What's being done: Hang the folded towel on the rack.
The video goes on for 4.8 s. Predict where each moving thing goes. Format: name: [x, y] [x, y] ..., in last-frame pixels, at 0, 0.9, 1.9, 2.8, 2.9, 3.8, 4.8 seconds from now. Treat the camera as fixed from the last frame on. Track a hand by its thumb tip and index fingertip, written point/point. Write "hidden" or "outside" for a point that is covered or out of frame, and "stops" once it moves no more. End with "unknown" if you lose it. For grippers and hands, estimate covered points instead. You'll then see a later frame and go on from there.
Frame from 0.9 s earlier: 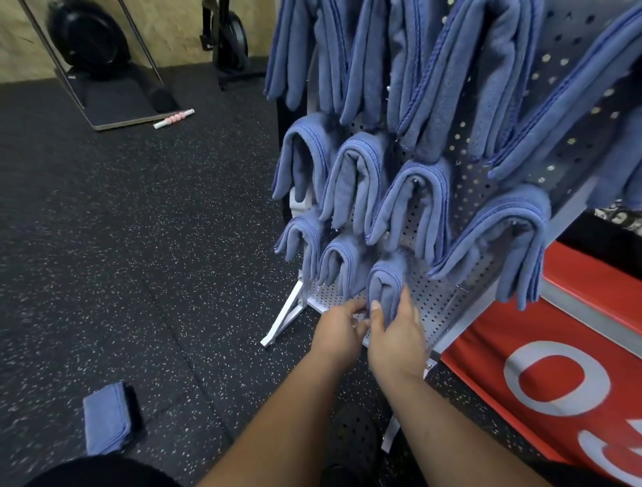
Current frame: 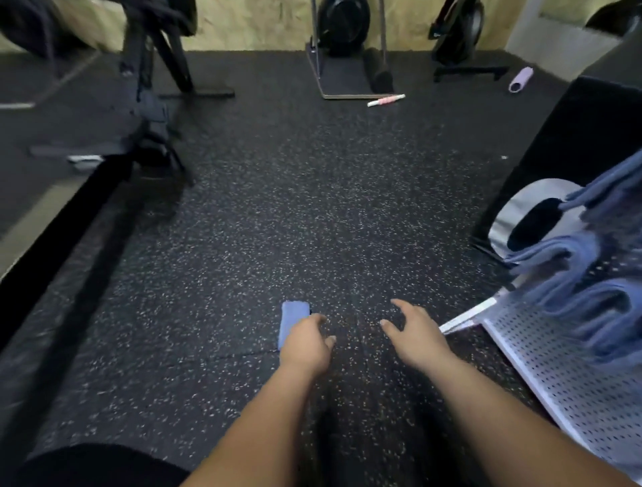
folded blue towel: [293, 320] [296, 321] [334, 292] [537, 303] [576, 317] outside outside
left hand: [332, 334]/[323, 316] [295, 334]/[291, 317] [338, 308]/[329, 293] [528, 310]/[522, 308] [559, 320]/[553, 323] outside outside
right hand: [382, 319]/[394, 298] [303, 320]/[307, 296] [333, 296]/[338, 279] [543, 322]/[557, 291] [584, 342]/[601, 306] outside outside

